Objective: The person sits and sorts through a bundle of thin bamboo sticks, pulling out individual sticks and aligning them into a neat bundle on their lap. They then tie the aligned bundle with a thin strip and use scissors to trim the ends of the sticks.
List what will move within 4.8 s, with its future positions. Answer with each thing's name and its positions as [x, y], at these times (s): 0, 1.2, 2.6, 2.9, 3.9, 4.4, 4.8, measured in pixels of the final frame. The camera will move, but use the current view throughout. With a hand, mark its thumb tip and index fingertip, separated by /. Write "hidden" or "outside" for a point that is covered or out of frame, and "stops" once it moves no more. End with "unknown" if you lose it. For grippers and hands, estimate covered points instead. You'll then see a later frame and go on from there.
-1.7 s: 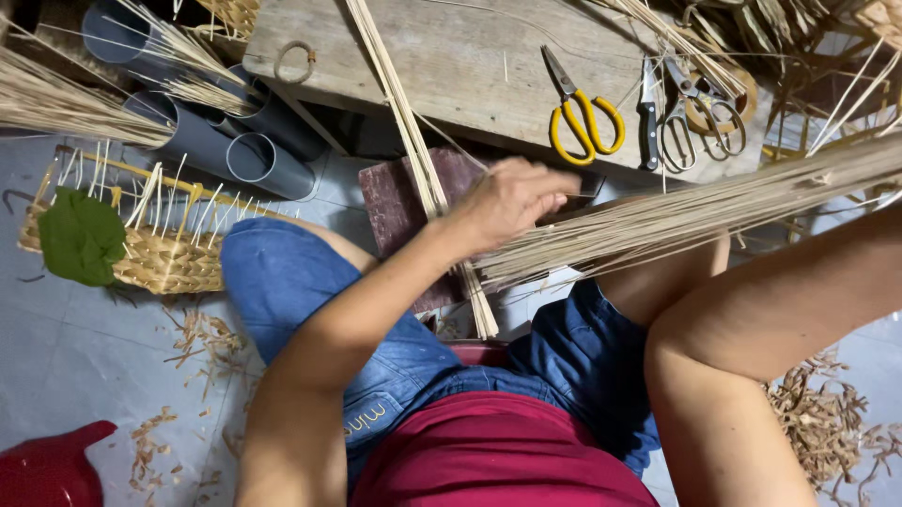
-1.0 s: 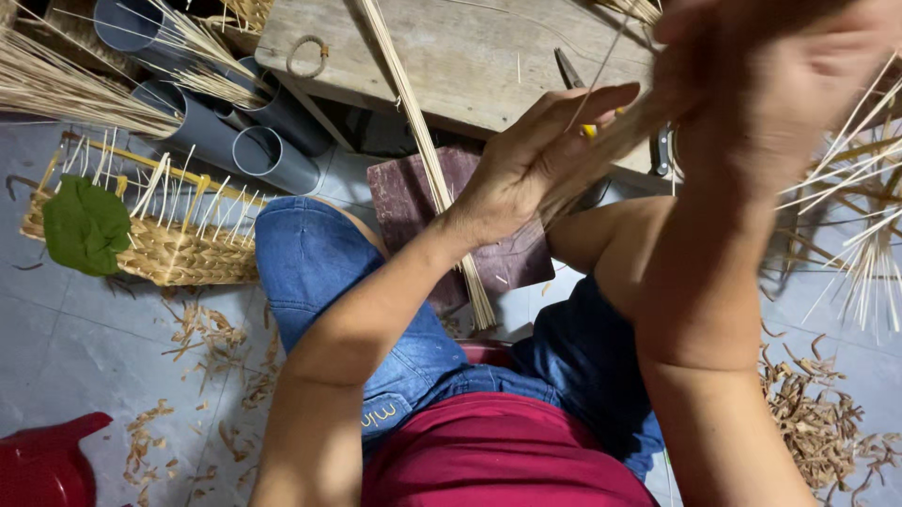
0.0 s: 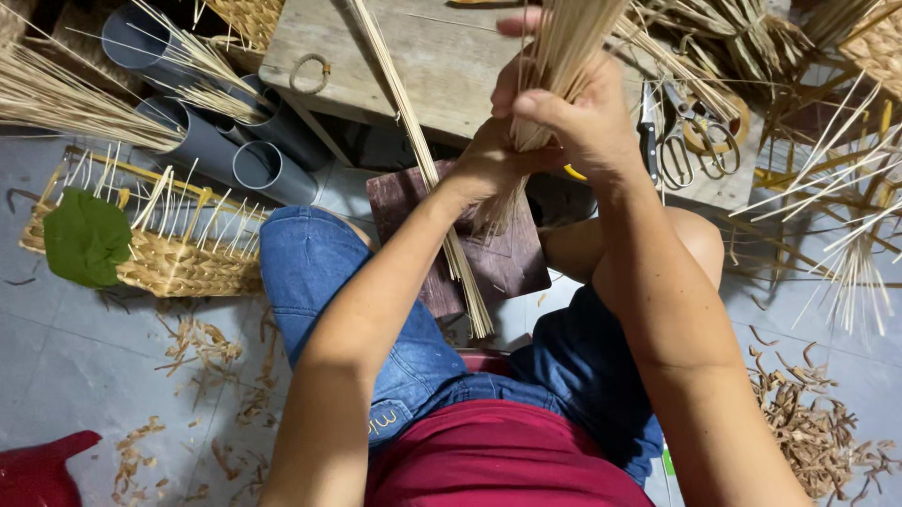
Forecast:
large bundle of thin bamboo sticks: [550, 85] [530, 114] [528, 132] [518, 137] [330, 159] [333, 158] [357, 177]
small bunch of bamboo sticks: hidden hidden [632, 88] [609, 117] [488, 166] [444, 183] [456, 217]
left hand: [566, 152]/[560, 140] [528, 166]/[541, 166] [526, 180]/[536, 182] [522, 175]/[529, 176] [283, 76]/[330, 91] [278, 81]/[318, 91] [292, 75]/[328, 85]
right hand: [525, 97]/[518, 37] [572, 16]/outside outside outside/[653, 3] unknown

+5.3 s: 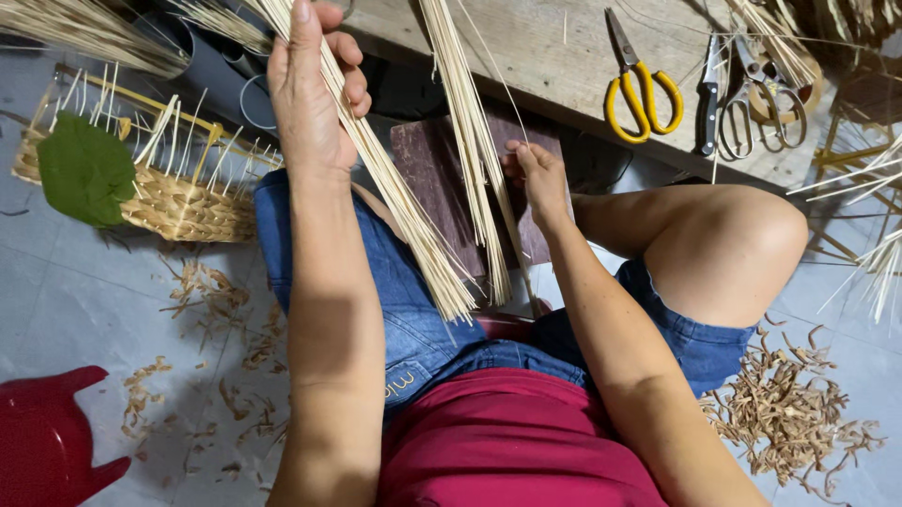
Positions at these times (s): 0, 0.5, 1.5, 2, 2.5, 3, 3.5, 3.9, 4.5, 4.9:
large bundle of thin bamboo sticks: [361, 134] [355, 136] [394, 139] [416, 154] [379, 140] [371, 139] [359, 144] [354, 150] [361, 145] [361, 145]
small bunch of bamboo sticks: [496, 172] [496, 172] [496, 172] [496, 172] [496, 172] [496, 172] [496, 172] [506, 153] [506, 143] [533, 134]
single thin bamboo stick: [500, 82] [498, 114] [663, 181] [480, 260] [522, 130] [538, 122] [580, 109] [626, 94] stops
left hand: [291, 10]/[330, 20] [317, 23]/[328, 27] [367, 27]/[369, 53] [427, 29]/[419, 37] [332, 25]/[347, 33] [312, 18]/[336, 37] [277, 24]/[318, 49] [277, 32]/[309, 51] [286, 28]/[329, 53] [287, 28]/[328, 54]
right hand: [521, 149]/[509, 148] [516, 170]/[504, 172] [695, 268]/[654, 288] [511, 243]/[488, 260] [528, 214]/[501, 228] [545, 199]/[530, 189] [600, 120]/[607, 90] [507, 183]/[505, 186] [510, 177]/[511, 182] [527, 164]/[535, 167]

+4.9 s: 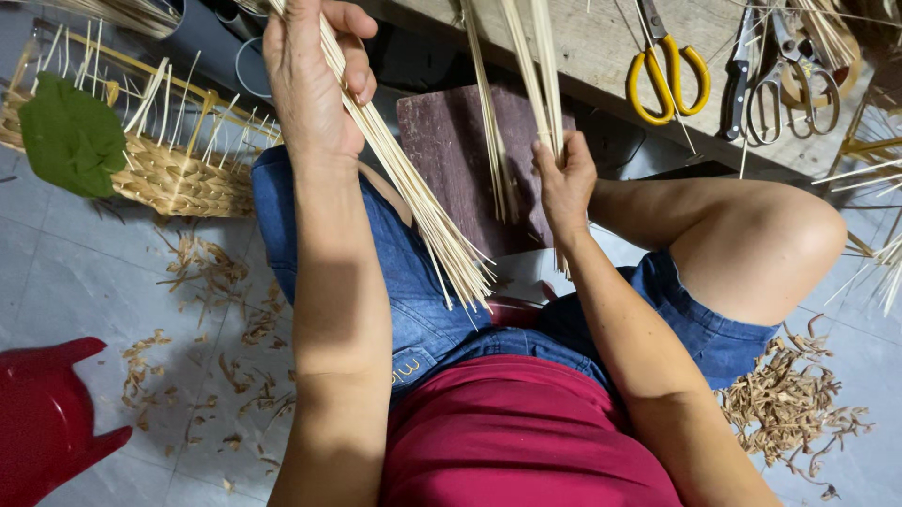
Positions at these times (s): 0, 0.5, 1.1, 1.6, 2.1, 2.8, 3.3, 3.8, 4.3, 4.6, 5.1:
large bundle of thin bamboo sticks: [366, 120] [374, 123] [380, 118] [419, 101] [409, 102] [373, 72] [378, 73] [416, 25] outside outside [337, 52]
slim bundle of bamboo sticks: [488, 106] [488, 106] [469, 82] [503, 105] [578, 71] [501, 66] [708, 75] [485, 123] stops
small bunch of bamboo sticks: [550, 113] [551, 107] [497, 88] [490, 129] [603, 122] [545, 107] [744, 79] [509, 70] [509, 70] [509, 70] [513, 81]
left hand: outside/[332, 17] outside/[336, 16] outside/[348, 5] [419, 1]/outside [394, 10]/[410, 3] outside [376, 6]/outside [473, 30]/[486, 10] [481, 18]/outside [455, 6]/outside outside
right hand: [537, 143]/[545, 146] [538, 114]/[540, 107] [477, 114]/[483, 116] [485, 194]/[485, 199] [549, 161]/[544, 162] [523, 190]/[517, 188] [616, 144]/[600, 147] [488, 123]/[498, 79] [465, 124]/[464, 111] [470, 102]/[465, 95] [522, 102]/[520, 93]

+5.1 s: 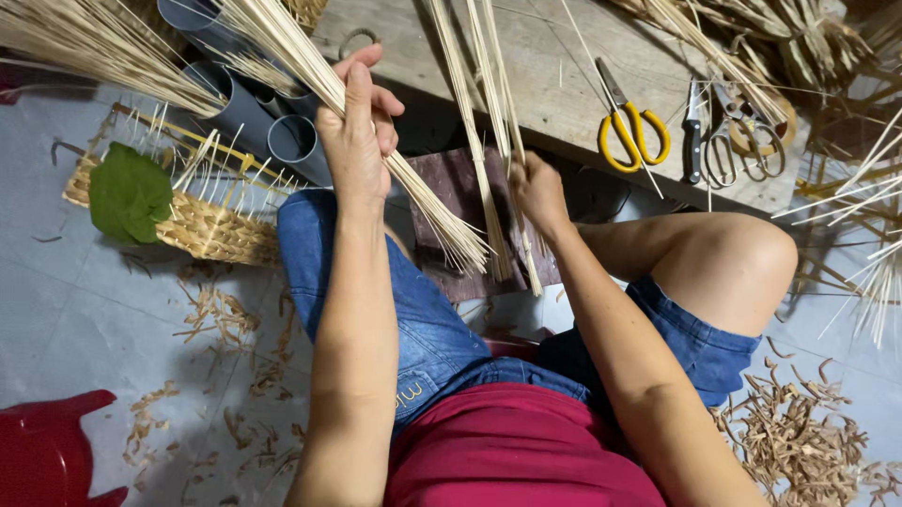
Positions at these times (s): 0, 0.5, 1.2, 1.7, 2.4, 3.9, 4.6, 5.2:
large bundle of thin bamboo sticks: [355, 120] [412, 132] [652, 109] [613, 136] [592, 131] [536, 222] [521, 210] [514, 209]
left hand: [355, 69]/[377, 54] [408, 78]/[441, 73] [714, 128]/[726, 90] [671, 151]/[661, 145] [606, 155]/[612, 142] [529, 249]/[523, 242] [523, 226]/[523, 226] [513, 227]/[517, 220]
right hand: [515, 163]/[513, 156] [503, 199]/[501, 188] [571, 201]/[567, 189] [550, 195]/[543, 196] [548, 191]/[547, 198] [597, 187]/[610, 188] [571, 221]/[581, 221] [579, 207]/[587, 205]

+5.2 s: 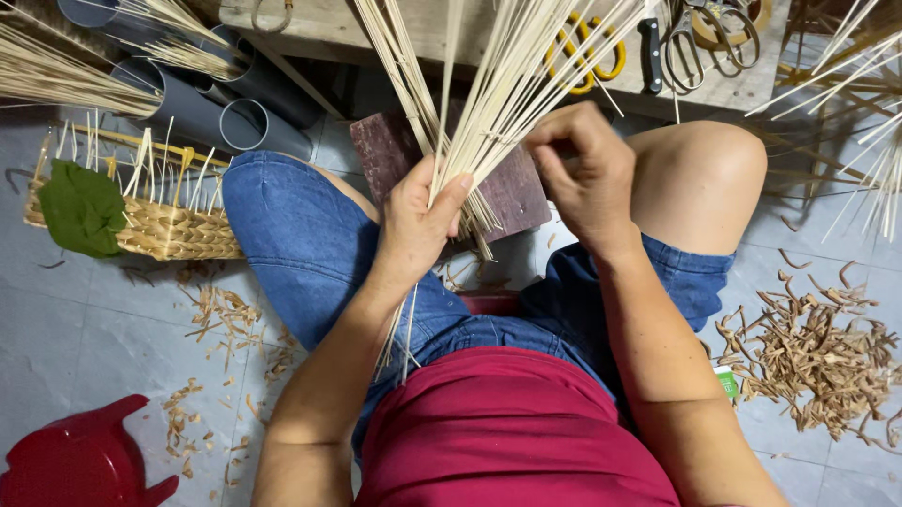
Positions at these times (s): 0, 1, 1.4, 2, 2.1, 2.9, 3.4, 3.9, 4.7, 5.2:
large bundle of thin bamboo sticks: [465, 158] [469, 158] [474, 160] [482, 159] [471, 154] [459, 155] [466, 156] [474, 160] [400, 121] [551, 58]
left hand: [467, 178]/[472, 169] [468, 182]/[475, 181] [479, 184]/[478, 182] [464, 184]/[461, 191] [456, 180]/[459, 177] [448, 170]/[457, 171] [455, 177]/[459, 182] [452, 189]/[452, 197] [413, 144]/[426, 136] [582, 85]/[581, 65]
right hand: [531, 144]/[537, 139] [518, 152]/[516, 139] [504, 153]/[514, 150] [525, 130]/[531, 127] [506, 153]/[510, 148] [496, 180]/[496, 172] [500, 142]/[504, 134] [529, 108]/[539, 111] [577, 47]/[562, 35] outside/[545, 20]

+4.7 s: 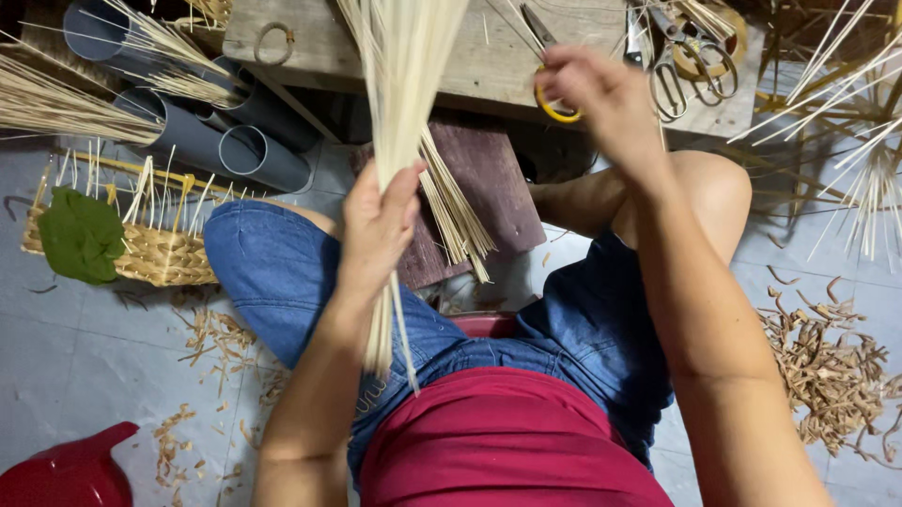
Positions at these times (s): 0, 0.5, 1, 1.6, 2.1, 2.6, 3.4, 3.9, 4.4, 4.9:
large bundle of thin bamboo sticks: [397, 148] [542, 90] [528, 83] [556, 140] [467, 190] [431, 252] [251, 262] [194, 275] [204, 279] [207, 273]
left hand: [410, 170]/[422, 162] [572, 114]/[570, 95] [535, 141]/[525, 137] [527, 188]/[534, 214] [349, 327]/[357, 341] [430, 263]/[443, 274] [255, 301]/[275, 312] [193, 283]/[221, 292] [198, 278]/[231, 286] [202, 275]/[234, 284]
right hand: [566, 77]/[552, 67] [543, 1]/[536, 56] [484, 86]/[480, 60] outside outside/[582, 18] [463, 123]/[452, 138] unknown

